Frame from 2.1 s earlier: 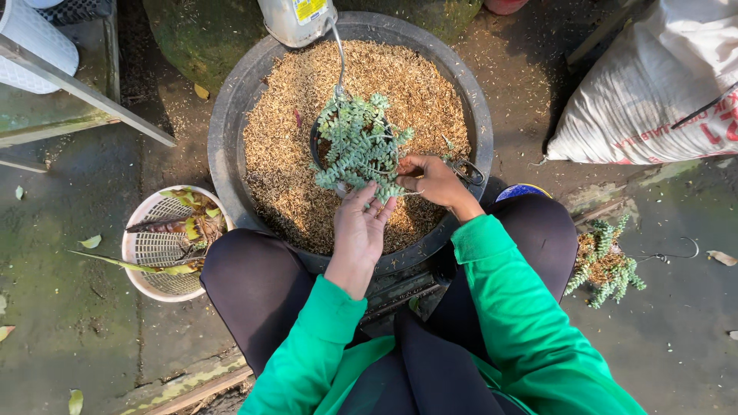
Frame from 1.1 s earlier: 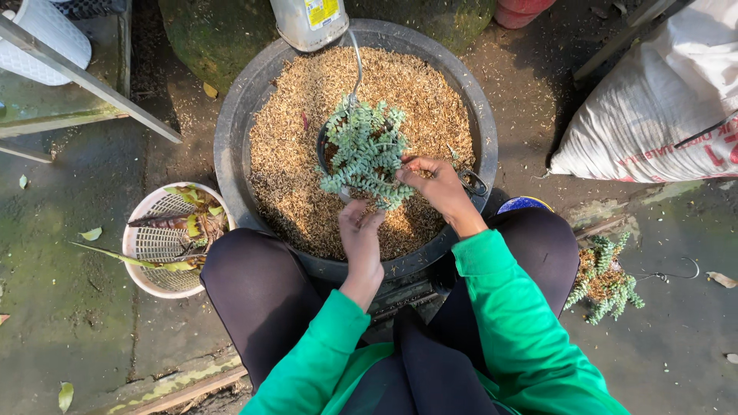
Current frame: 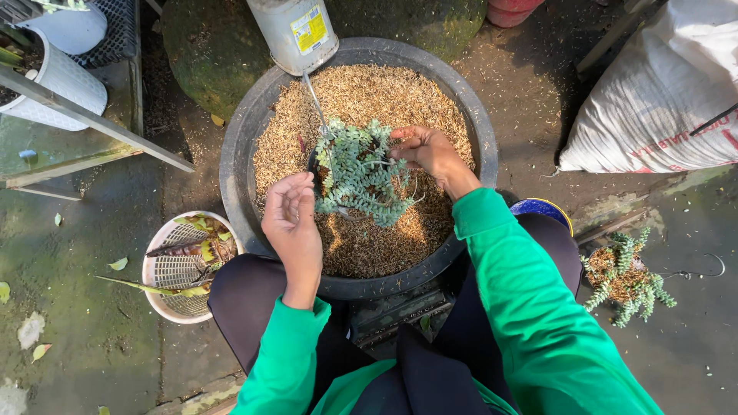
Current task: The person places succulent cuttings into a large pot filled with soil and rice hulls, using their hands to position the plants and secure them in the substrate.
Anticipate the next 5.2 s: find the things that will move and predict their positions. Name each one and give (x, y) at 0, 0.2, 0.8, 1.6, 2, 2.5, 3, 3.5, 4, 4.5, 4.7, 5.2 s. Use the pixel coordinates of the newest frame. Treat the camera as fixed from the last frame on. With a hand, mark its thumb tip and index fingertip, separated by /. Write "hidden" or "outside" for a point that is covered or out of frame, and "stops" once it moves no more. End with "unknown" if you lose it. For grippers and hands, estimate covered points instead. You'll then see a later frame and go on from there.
black hanging pot with trailing succulent and wire hook: (356, 167) (354, 166) (349, 165) (349, 168) (348, 170) (348, 169) (347, 164) (340, 166) (347, 168) (354, 166) (349, 168) (349, 174)
left hand: (310, 189)/(307, 176) (328, 199)/(333, 184) (326, 212)/(316, 187) (325, 205)/(315, 190) (315, 177)/(306, 159) (332, 162)/(327, 143) (344, 165)/(341, 152) (322, 163)/(334, 156) (343, 171)/(336, 156) (322, 147)/(318, 138) (314, 141)/(315, 130) (317, 149)/(314, 135)
right hand: (395, 152)/(390, 136) (399, 147)/(394, 139) (383, 167)/(384, 158) (385, 158)/(385, 154) (388, 158)/(385, 152) (411, 142)/(406, 137) (357, 180)/(351, 177) (380, 154)/(369, 159) (433, 186)/(413, 191) (454, 173)/(450, 188) (445, 197)/(446, 206) (417, 221)/(419, 207)

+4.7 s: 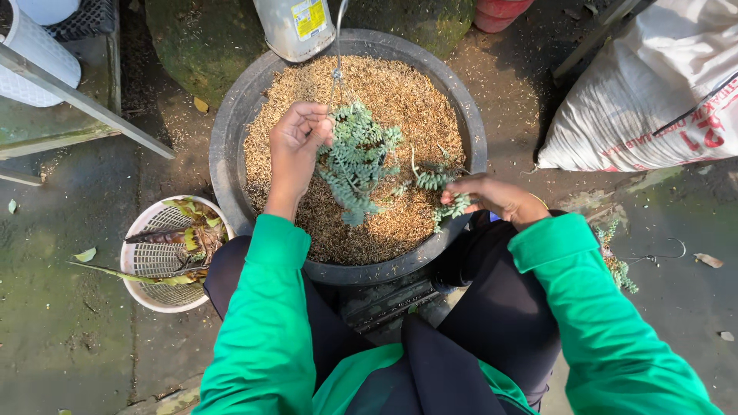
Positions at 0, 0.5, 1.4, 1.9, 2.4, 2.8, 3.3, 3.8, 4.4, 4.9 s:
left hand: (326, 122)/(327, 110) (330, 129)/(328, 114) (365, 191)/(372, 161) (364, 176)/(363, 165) (359, 158)/(342, 135) (350, 163)/(340, 144) (392, 207)/(406, 190) (327, 198)/(312, 190) (328, 204)/(322, 197) (348, 197)/(336, 193)
right hand: (445, 183)/(443, 195) (414, 209)/(414, 196) (394, 141)/(389, 127) (379, 139)/(376, 125) (373, 144)/(355, 132) (396, 163)/(379, 149) (393, 209)/(390, 195) (407, 214)/(404, 202) (404, 188)/(405, 172) (407, 197)/(400, 182)

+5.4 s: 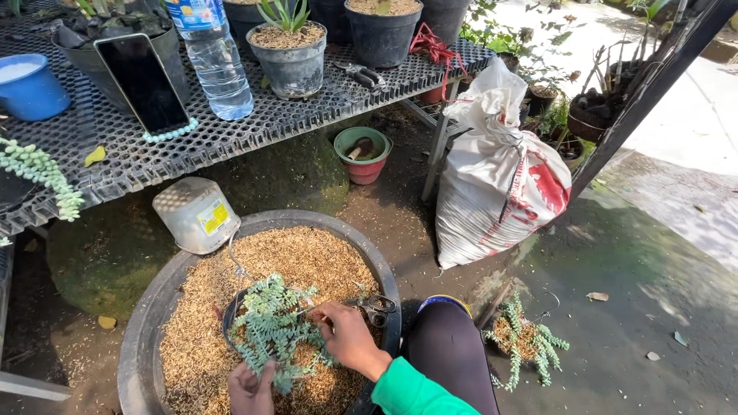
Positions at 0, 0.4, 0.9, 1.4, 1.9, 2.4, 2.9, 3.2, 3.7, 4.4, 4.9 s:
black hanging pot with trailing succulent and wire hook: (272, 323) (271, 330) (269, 326) (258, 322) (252, 322) (244, 329) (251, 326) (261, 321) (249, 327) (241, 337) (241, 340)
left hand: (270, 360)/(247, 364) (233, 355)/(229, 351) (230, 346)/(221, 335) (239, 347)/(232, 337) (234, 358)/(219, 346) (225, 338)/(212, 321) (247, 304)/(252, 316) (256, 307)/(240, 309) (229, 310)/(225, 304) (226, 346)/(224, 331) (223, 314)/(233, 313)
right hand: (323, 325)/(309, 318) (329, 323)/(310, 315) (325, 320)/(308, 312) (290, 323)/(288, 319) (266, 340)/(286, 329) (268, 338)/(279, 333) (278, 332)/(279, 328) (303, 345)/(298, 338) (282, 320)/(285, 324) (270, 313)/(276, 322) (251, 294)/(261, 295)

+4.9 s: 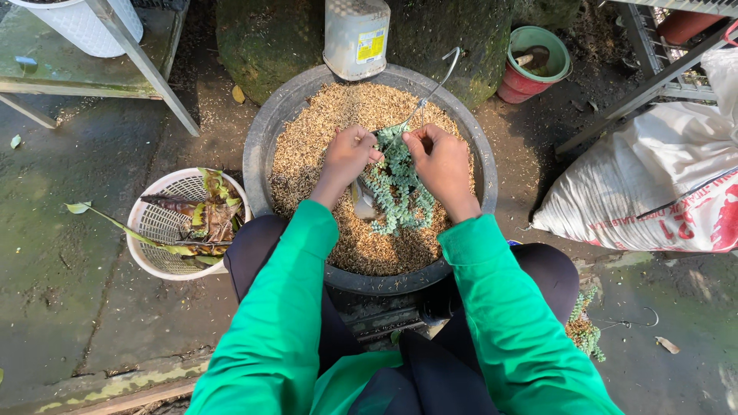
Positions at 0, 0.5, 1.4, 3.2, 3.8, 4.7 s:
black hanging pot with trailing succulent and wire hook: (392, 169) (384, 172) (374, 167) (399, 183) (396, 167) (398, 149)
left hand: (375, 139)/(379, 145) (387, 138)/(395, 138) (362, 116)/(364, 107) (353, 186)/(355, 177) (388, 147)/(375, 116) (399, 73)/(411, 73)
right hand: (406, 137)/(412, 143) (407, 142)/(408, 126) (406, 149)/(401, 122) (429, 206)/(425, 193) (447, 171)/(444, 160) (441, 180)/(438, 166)

